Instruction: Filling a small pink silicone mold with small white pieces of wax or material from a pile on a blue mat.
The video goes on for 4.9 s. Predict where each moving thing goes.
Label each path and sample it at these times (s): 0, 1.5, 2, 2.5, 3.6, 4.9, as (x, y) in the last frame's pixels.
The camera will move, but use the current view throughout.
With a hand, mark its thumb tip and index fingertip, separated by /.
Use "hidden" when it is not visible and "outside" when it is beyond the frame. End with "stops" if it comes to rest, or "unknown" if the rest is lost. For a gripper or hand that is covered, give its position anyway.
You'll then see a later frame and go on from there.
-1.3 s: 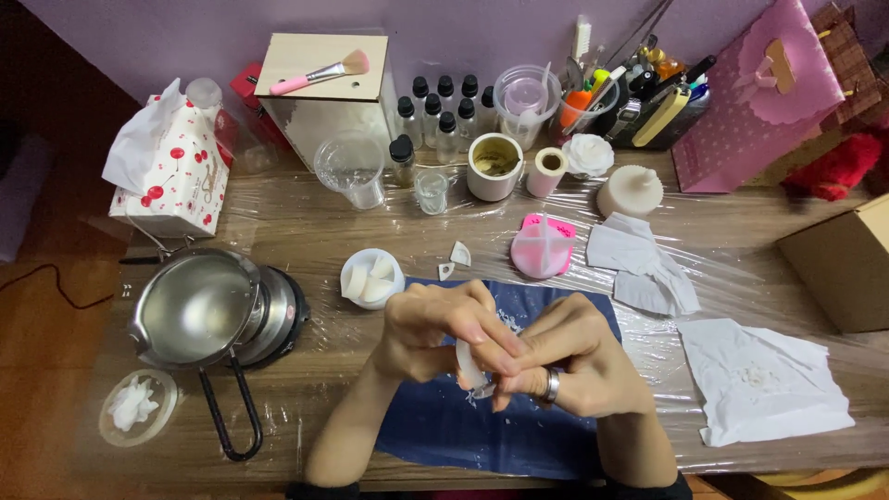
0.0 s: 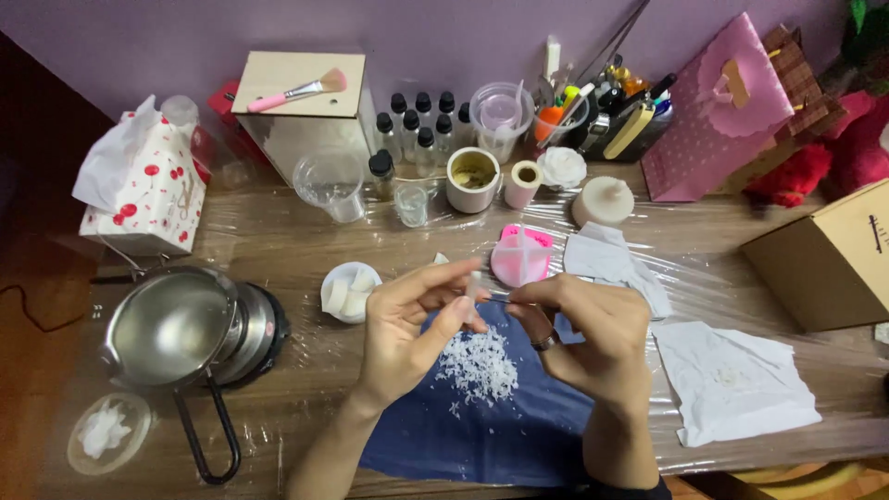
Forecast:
curved white wax piece: (472, 290) (490, 310) (474, 291) (467, 295) (477, 301) (478, 302)
left hand: (471, 304)/(479, 264) (504, 347)/(508, 289) (473, 296)/(483, 269) (469, 295)/(476, 274) (476, 314)/(485, 275) (473, 321)/(488, 278)
right hand: (515, 298)/(506, 302) (509, 292)/(507, 299) (517, 279)/(505, 283) (516, 282)/(501, 293) (537, 277)/(505, 276) (543, 298)/(506, 284)

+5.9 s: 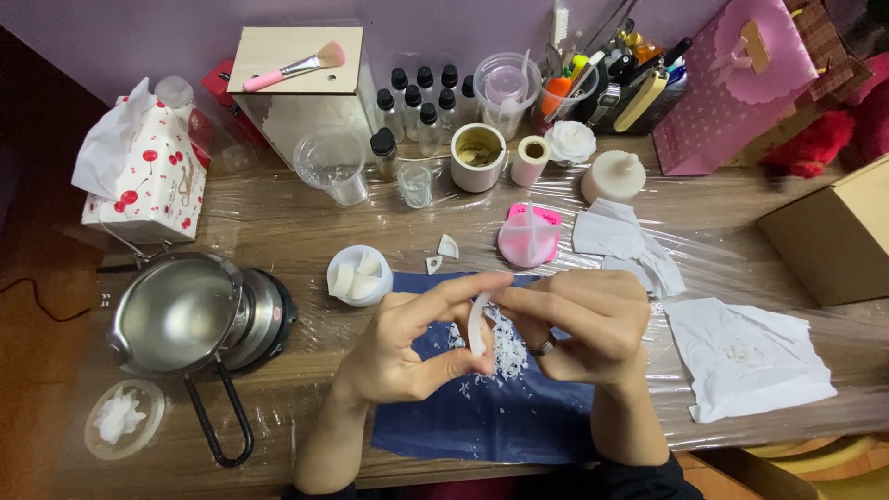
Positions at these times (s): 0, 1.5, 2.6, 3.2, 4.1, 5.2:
curved white wax piece: (476, 322) (472, 329) (497, 309) (483, 296) (489, 309) (450, 304)
left hand: (492, 368)/(504, 276) (476, 366)/(514, 290) (474, 339)/(513, 285) (444, 316)/(474, 275) (456, 329)/(465, 294) (425, 283)/(453, 259)
right hand: (545, 306)/(498, 300) (522, 298)/(490, 313) (547, 289)/(506, 304) (527, 307)/(492, 286) (491, 321)/(474, 317) (537, 326)/(503, 313)

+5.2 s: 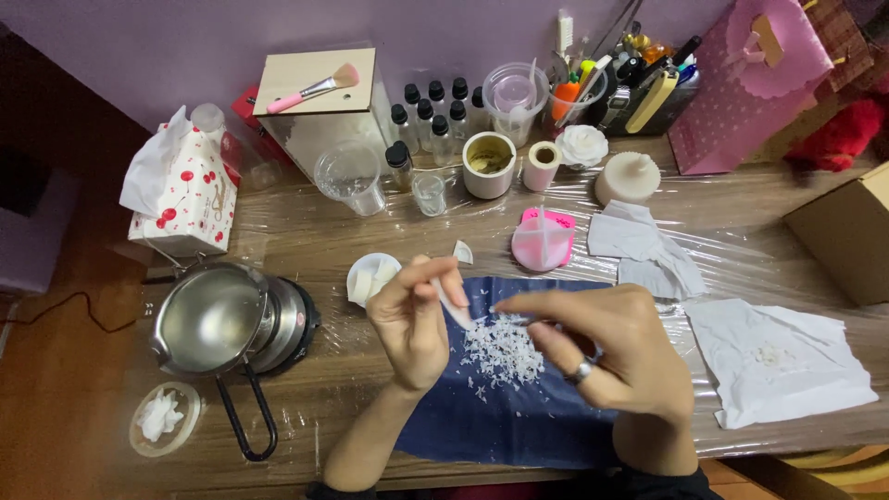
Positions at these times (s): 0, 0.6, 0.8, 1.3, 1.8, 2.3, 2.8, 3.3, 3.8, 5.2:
curved white wax piece: (453, 306) (481, 298) (487, 303) (494, 308) (489, 302) (491, 318) (493, 322) (500, 323) (491, 293) (430, 268)
thin metal carving tool: (517, 319) (538, 324) (541, 327) (536, 321) (505, 308) (568, 319) (581, 320) (586, 313) (582, 313) (617, 331)
left hand: (428, 286)/(455, 263) (478, 313)/(485, 278) (477, 322)/(478, 279) (485, 323)/(482, 303) (499, 318)/(478, 308) (494, 333)/(486, 315) (504, 336)/(488, 320) (508, 334)/(495, 309) (499, 301)/(503, 272) (422, 247)/(444, 234)
right hand: (535, 325)/(503, 314) (514, 327)/(495, 274) (513, 333)/(496, 272) (515, 324)/(496, 290) (550, 303)/(493, 278) (530, 317)/(495, 297) (550, 309)/(497, 298) (558, 302)/(503, 287) (532, 307)/(495, 280) (548, 290)/(492, 267)

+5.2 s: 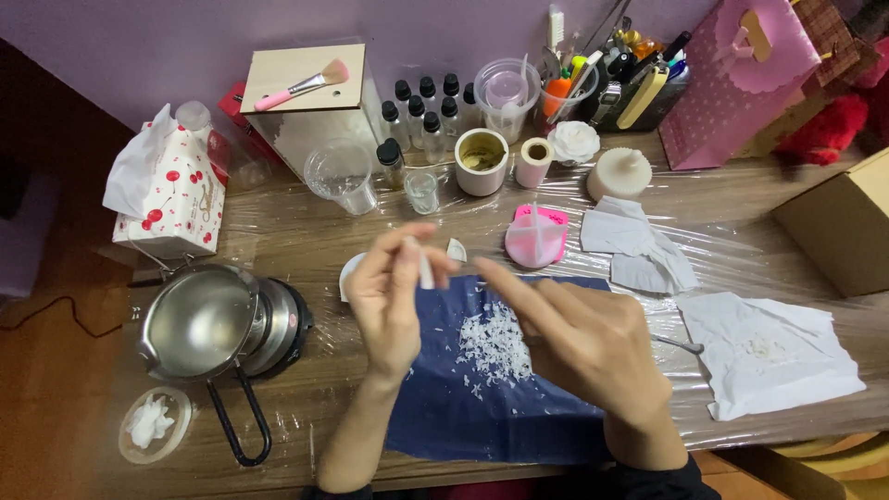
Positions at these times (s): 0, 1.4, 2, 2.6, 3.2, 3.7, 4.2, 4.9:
curved white wax piece: (422, 265) (486, 310) (485, 322) (496, 346) (495, 342) (482, 338) (494, 352) (493, 328)
thin metal carving tool: (611, 326) (576, 314) (526, 324) hidden hidden (562, 325) (557, 346) (571, 332)
left hand: (413, 245)/(436, 231) (501, 322)/(494, 304) (506, 351)/(490, 302) (514, 375)/(500, 325) (516, 372)/(498, 318) (502, 363)/(485, 317) (498, 366)/(502, 336) (486, 333)/(492, 317)
right hand: (541, 287)/(485, 263) (555, 327)/(493, 284) (505, 330)/(490, 278) (522, 326)/(501, 301) (544, 328)/(500, 293) (539, 338)/(484, 296) (515, 367)/(490, 313) (529, 318)/(506, 301)

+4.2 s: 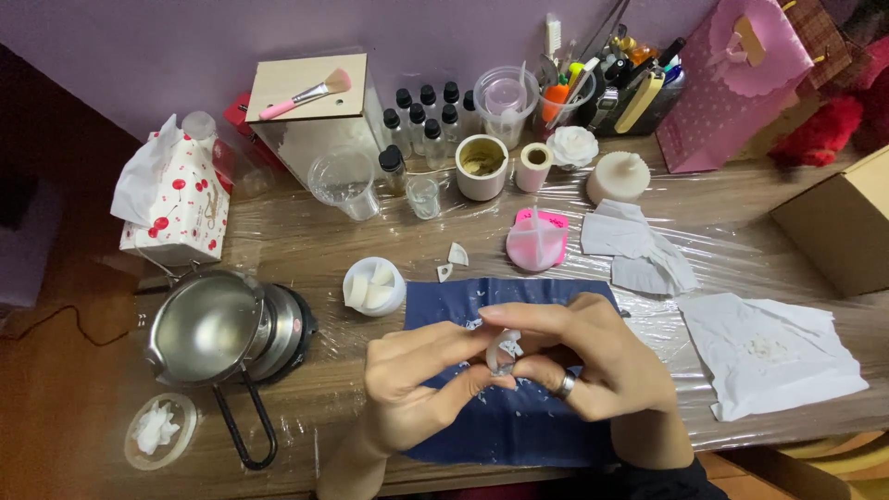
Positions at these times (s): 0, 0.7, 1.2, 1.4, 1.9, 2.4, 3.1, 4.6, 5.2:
curved white wax piece: (495, 351) (493, 328) (495, 334) (494, 339) (498, 338) (506, 348) (505, 355) (503, 327) (487, 337)
thin metal carving tool: (556, 344) (570, 330) (509, 357) (509, 358) (510, 354) hidden hidden hidden hidden
left hand: (498, 365)/(501, 335) (486, 333)/(492, 317) (497, 356)/(497, 326) (495, 363)/(496, 337) (505, 365)/(496, 341) (513, 383)/(498, 341) (517, 384)/(512, 330) (496, 360)/(516, 312) (496, 354)/(495, 322)
right hand: (515, 365)/(490, 313) (528, 318)/(505, 301) (510, 350)/(500, 289) (512, 351)/(495, 293) (517, 340)/(507, 294) (528, 345)/(506, 303) (532, 344)/(506, 304) (545, 335)/(504, 277) (520, 321)/(491, 314)

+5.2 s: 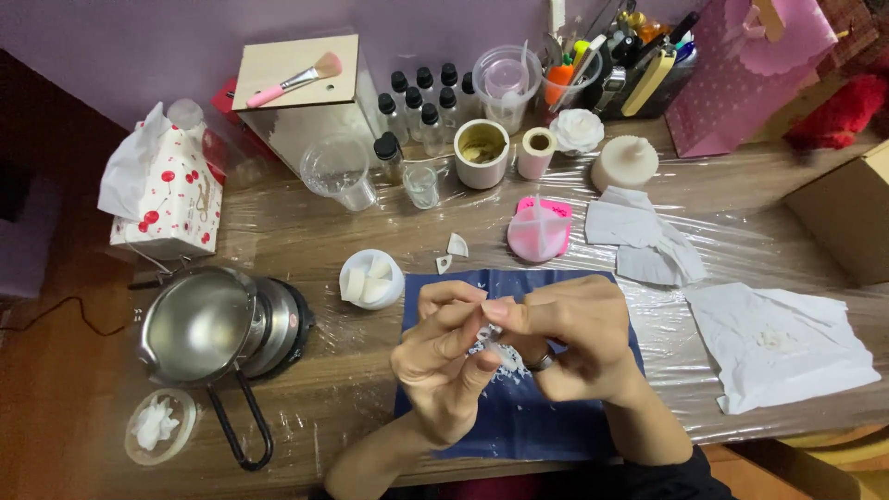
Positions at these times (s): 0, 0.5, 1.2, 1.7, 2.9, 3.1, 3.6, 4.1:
curved white wax piece: (485, 335) (497, 323) (507, 341) (498, 325) (447, 266) stops
thin metal carving tool: hidden hidden hidden hidden (628, 316) (618, 316) (563, 300) (579, 304)
left hand: (495, 353)/(494, 319) (532, 357)/(475, 278) (537, 362)/(494, 304) (521, 345)/(490, 291) (441, 267)/(436, 265) (447, 274)/(435, 277) (462, 269)/(469, 239) (446, 282)/(461, 250)
right hand: (520, 318)/(490, 312) (525, 362)/(491, 280) (526, 330)/(498, 298) (538, 297)/(502, 293) (553, 319)/(498, 287) (566, 327)/(496, 288) (501, 288)/(469, 256) (520, 283)/(509, 244)

